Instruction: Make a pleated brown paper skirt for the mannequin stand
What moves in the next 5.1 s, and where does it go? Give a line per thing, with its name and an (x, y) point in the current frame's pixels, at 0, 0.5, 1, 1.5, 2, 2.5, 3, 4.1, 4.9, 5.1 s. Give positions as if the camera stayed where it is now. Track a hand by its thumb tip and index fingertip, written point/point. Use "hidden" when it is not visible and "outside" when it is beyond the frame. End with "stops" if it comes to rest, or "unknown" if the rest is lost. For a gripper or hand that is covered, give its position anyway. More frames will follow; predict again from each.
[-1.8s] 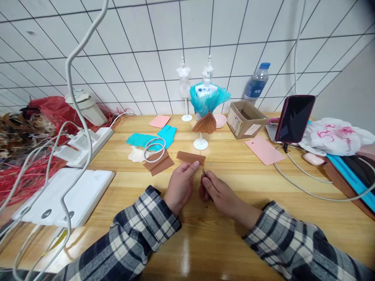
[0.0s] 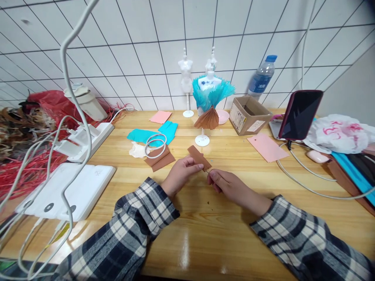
right hand: (210, 171)/(210, 185) (209, 171)/(213, 185) (208, 173)/(216, 186) (211, 170)/(213, 184) (212, 169)/(212, 183) (211, 169)/(211, 184) (210, 170)/(211, 185) (209, 171)/(217, 187) stops

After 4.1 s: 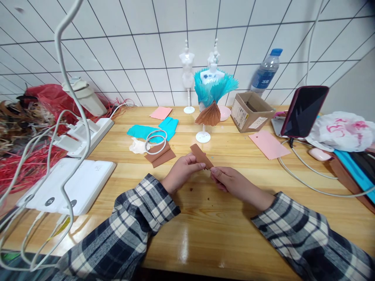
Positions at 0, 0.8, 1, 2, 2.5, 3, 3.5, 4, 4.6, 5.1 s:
left hand: (207, 165)/(210, 165) (207, 166)/(210, 166) (207, 166)/(210, 166) (208, 161)/(209, 160) (208, 162)/(210, 161) (208, 162)/(210, 160) (204, 161)/(208, 155) (207, 165)/(210, 164) (206, 164)/(209, 164) (207, 162)/(209, 158)

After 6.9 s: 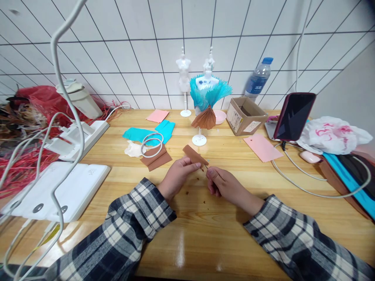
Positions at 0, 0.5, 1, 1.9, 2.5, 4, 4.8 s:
left hand: (202, 165)/(205, 160) (203, 169)/(207, 165) (203, 169)/(208, 168) (203, 166)/(206, 162) (204, 166)/(206, 161) (203, 168)/(206, 168) (204, 171)/(206, 168)
right hand: (208, 168)/(211, 185) (208, 171)/(214, 185) (209, 170)/(216, 184) (209, 169)/(217, 183) (209, 167)/(209, 181) (210, 169)/(218, 184) (210, 170)/(219, 183)

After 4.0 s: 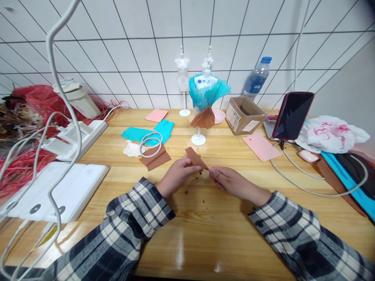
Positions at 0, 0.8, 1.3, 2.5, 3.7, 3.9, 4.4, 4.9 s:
folded brown paper strip: (196, 158) (197, 159) (195, 156) (197, 159) (193, 158) (188, 155) (176, 147) (173, 146)
small black thread snips: (209, 170) (209, 171) (208, 171) (223, 164) (222, 164) (216, 169) (231, 154) (240, 155)
left hand: (202, 168)/(205, 167) (203, 170)/(205, 167) (203, 165)/(205, 160) (206, 168)/(206, 165) (205, 167)/(203, 160) (200, 161)/(200, 157) (185, 150)/(186, 147) (183, 148)/(184, 146)
right hand: (209, 169)/(217, 183) (209, 170)/(218, 182) (209, 168)/(212, 182) (208, 170)/(210, 169) (209, 169)/(210, 166) (214, 163)/(209, 170) (227, 155)/(226, 153) (207, 162)/(212, 148)

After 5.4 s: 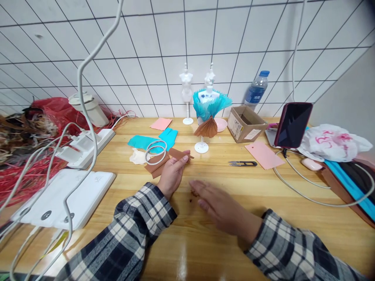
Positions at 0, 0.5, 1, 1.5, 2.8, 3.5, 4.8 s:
folded brown paper strip: (179, 155) (179, 154) (178, 155) (181, 154) (182, 154) (183, 154) (198, 167)
small black thread snips: (243, 164) (243, 164) (243, 164) (243, 164) (243, 164) (243, 164) (225, 175)
small open cardboard box: (247, 125) (247, 125) (247, 125) (247, 125) (236, 136) (253, 119) (252, 129)
left hand: (188, 157)/(189, 153) (189, 157)/(190, 152) (187, 158)/(188, 153) (190, 158)/(191, 154) (191, 159)/(192, 154) (192, 159)/(192, 155) (210, 176)/(208, 167)
right hand: (201, 203)/(192, 184) (188, 205)/(189, 189) (207, 192)/(203, 195) (250, 119)/(247, 119) (248, 122)/(247, 103) (264, 124)/(269, 122) (210, 178)/(210, 178)

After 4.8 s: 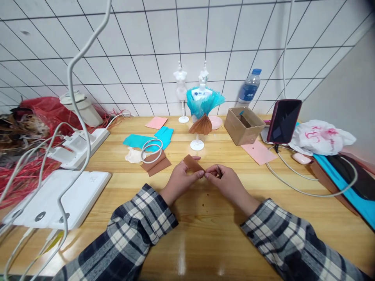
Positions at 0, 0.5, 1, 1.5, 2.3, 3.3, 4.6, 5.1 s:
folded brown paper strip: (193, 164) (198, 162) (184, 157) (189, 159) stops
small black thread snips: (219, 171) (222, 169) (211, 170) (205, 172) stops
left hand: (204, 173)/(202, 164) (205, 172)/(206, 167) (196, 163)/(197, 158) (200, 166)/(200, 160) (201, 167)/(201, 161) (199, 169)/(201, 162) stops
right hand: (205, 175)/(205, 175) (209, 172)/(209, 174) (207, 171)/(203, 171) (203, 175)/(202, 179) (204, 175)/(204, 181) (204, 174)/(207, 184) stops

